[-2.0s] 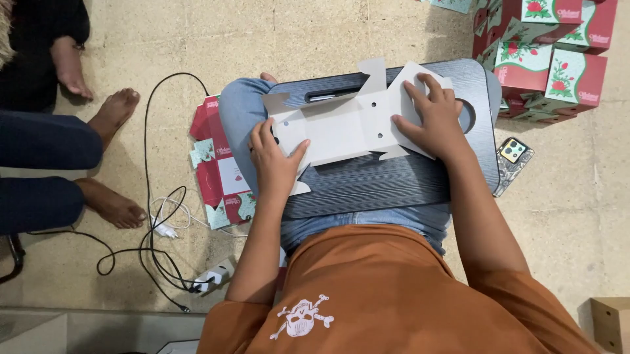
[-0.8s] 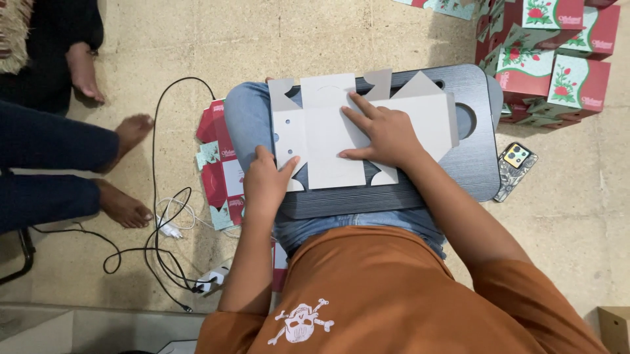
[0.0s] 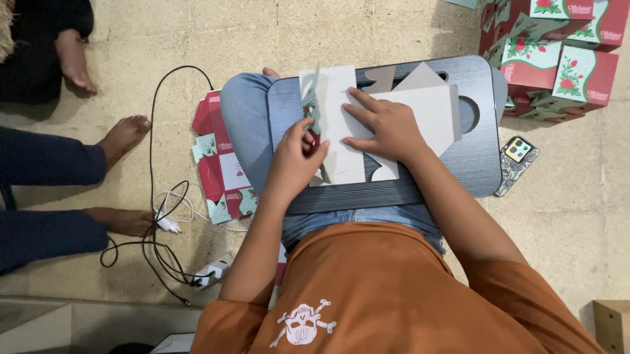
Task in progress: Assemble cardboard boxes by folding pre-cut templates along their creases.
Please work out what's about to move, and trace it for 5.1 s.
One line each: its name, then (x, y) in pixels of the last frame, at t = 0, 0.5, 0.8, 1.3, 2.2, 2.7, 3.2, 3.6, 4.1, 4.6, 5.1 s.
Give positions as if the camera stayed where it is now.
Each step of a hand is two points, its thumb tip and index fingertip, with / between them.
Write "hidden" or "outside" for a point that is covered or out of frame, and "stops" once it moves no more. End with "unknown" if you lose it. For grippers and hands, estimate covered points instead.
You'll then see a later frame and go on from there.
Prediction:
red and mint floral cardboard box template: (368, 124) (372, 125) (370, 124) (374, 123) (376, 124) (377, 124) (374, 123) (372, 124) (368, 118) (366, 124) (347, 109)
left hand: (326, 143)/(311, 121) (328, 122)/(312, 95) (320, 143)/(303, 117) (318, 121)/(304, 98) (318, 122)/(305, 100) (321, 154)/(307, 133) (321, 124)/(303, 108) (312, 97)/(292, 75) (308, 93)/(291, 87) (309, 110)/(298, 84) (297, 111)/(273, 65)
right hand: (344, 139)/(344, 107) (350, 134)/(333, 117) (355, 132)/(330, 123) (350, 128)/(335, 125) (350, 127)/(337, 125) (349, 128)/(334, 125) (348, 128)/(334, 126) (348, 131)/(331, 126) (344, 123)/(329, 119) (342, 126)/(328, 117) (340, 135)/(330, 119)

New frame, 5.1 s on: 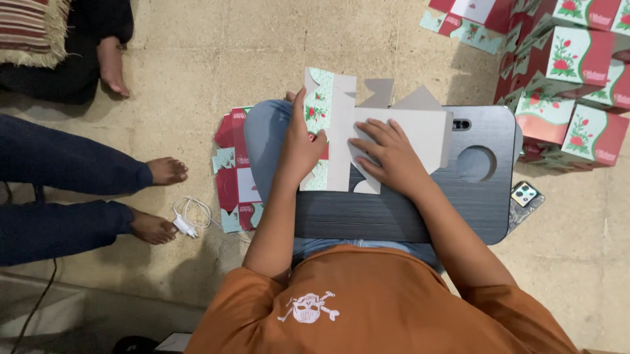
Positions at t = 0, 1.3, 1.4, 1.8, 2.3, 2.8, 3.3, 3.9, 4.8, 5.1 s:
red and mint floral cardboard box template: (368, 136) (388, 132) (389, 131) (391, 137) (390, 138) (388, 141) (387, 141) (389, 147) stops
left hand: (321, 133)/(302, 89) (370, 132)/(371, 112) (366, 133)/(366, 112) (372, 156)/(368, 129) (373, 110)/(361, 82) (368, 173)/(352, 141) (378, 113)/(361, 85) (374, 162)/(356, 130) (373, 112)/(353, 86) (365, 111)/(351, 82)
right hand: (358, 158)/(351, 142) (367, 119)/(369, 119) (368, 121)/(369, 132) (403, 127)/(422, 103) (397, 132)/(417, 106) (395, 133)/(413, 106) (393, 135)/(415, 107) (393, 139)/(413, 110) (391, 140)/(407, 112) (391, 139)/(407, 112)

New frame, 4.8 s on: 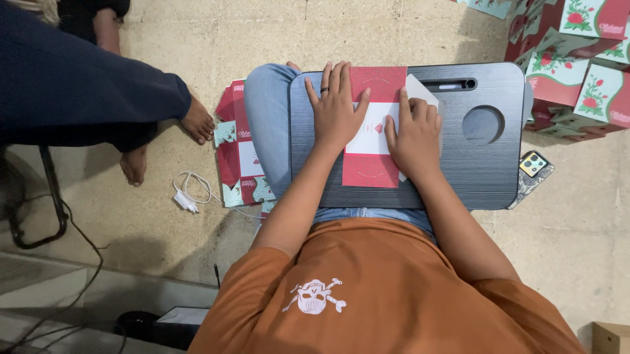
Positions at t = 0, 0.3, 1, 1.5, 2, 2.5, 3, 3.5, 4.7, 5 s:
red and mint floral cardboard box template: (382, 127) (381, 127) (385, 125) (383, 127) (385, 121) (385, 114) (388, 116) (384, 116) (370, 118) (369, 117)
left hand: (368, 90)/(348, 64) (360, 90)/(347, 59) (366, 112)/(353, 81) (367, 136)/(349, 107) (371, 99)/(350, 68) (385, 155)/(359, 118) (384, 87)/(361, 55) (384, 98)/(375, 68) (342, 131)/(302, 94) (318, 129)/(305, 88)
right hand: (387, 119)/(403, 89) (387, 118)/(402, 90) (390, 116)/(404, 88) (388, 116)/(403, 88) (390, 109)/(409, 82) (395, 103)/(411, 77) (399, 110)/(408, 86) (435, 117)/(453, 94) (438, 113)/(423, 103) (431, 107)/(421, 96)

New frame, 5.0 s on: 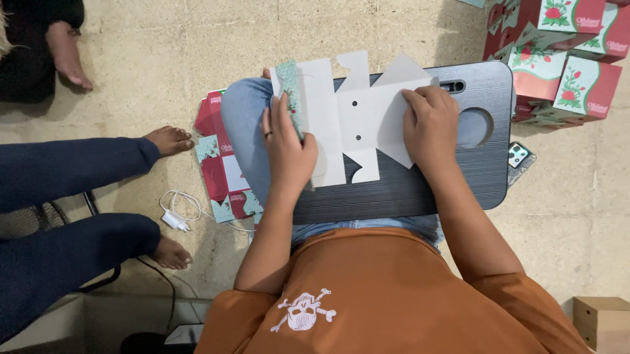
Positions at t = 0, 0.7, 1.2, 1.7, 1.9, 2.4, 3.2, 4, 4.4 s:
red and mint floral cardboard box template: (352, 120) (345, 122) (350, 126) (359, 121) (356, 120) (358, 119) (376, 127) stops
left hand: (301, 137)/(283, 95) (272, 123)/(250, 85) (312, 125)/(326, 104) (355, 124)/(361, 93) (353, 123)/(357, 92) (352, 121)/(354, 92) (347, 99)/(314, 59) (339, 116)/(342, 100) (338, 117)/(334, 102)
right hand: (416, 105)/(405, 94) (361, 107)/(387, 55) (379, 115)/(365, 101) (377, 112)/(366, 92) (386, 105)/(378, 90) (378, 104)/(372, 86) (398, 117)/(380, 98) (375, 116)/(347, 100) (380, 107)/(362, 95)

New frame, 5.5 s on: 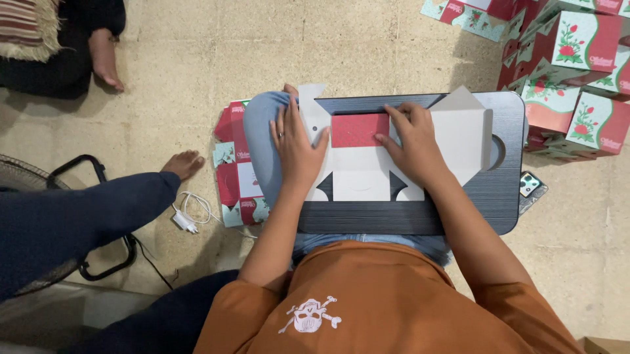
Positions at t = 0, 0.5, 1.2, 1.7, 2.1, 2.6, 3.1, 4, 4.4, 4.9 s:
left hand: (326, 129)/(292, 98) (310, 126)/(327, 123) (309, 124)/(311, 115) (312, 130)/(317, 113) (305, 130)/(307, 114) (309, 134)/(315, 115) (316, 135)/(308, 110) (306, 131)/(310, 119) (312, 154)/(309, 117) (307, 168)/(309, 119)
right hand: (383, 133)/(387, 110) (380, 129)/(378, 111) (341, 133)/(325, 117) (340, 126)/(324, 114) (340, 126)/(326, 113) (339, 126)/(326, 114) (322, 135)/(319, 115) (316, 176)/(314, 160) (312, 157)/(327, 144) (326, 169)/(332, 152)

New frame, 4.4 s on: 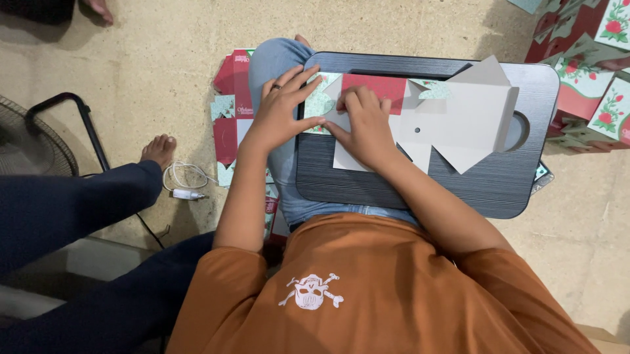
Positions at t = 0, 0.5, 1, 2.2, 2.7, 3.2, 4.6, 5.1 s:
red and mint floral cardboard box template: (405, 115) (405, 116) (409, 115) (433, 104) (433, 102) (434, 101) (439, 92) (437, 94)
left hand: (324, 119)/(325, 77) (316, 133)/(325, 79) (330, 128)/(326, 78) (389, 124)/(384, 75) (390, 124)/(387, 72) (384, 119)/(388, 77) (440, 123)/(426, 65) (441, 121)/(436, 63)
right hand: (324, 122)/(342, 109) (336, 137)/(345, 119) (349, 179)/(350, 130) (392, 125)/(420, 121) (391, 128)/(423, 124) (408, 127)/(432, 125) (454, 118)/(480, 100) (469, 120)/(488, 98)

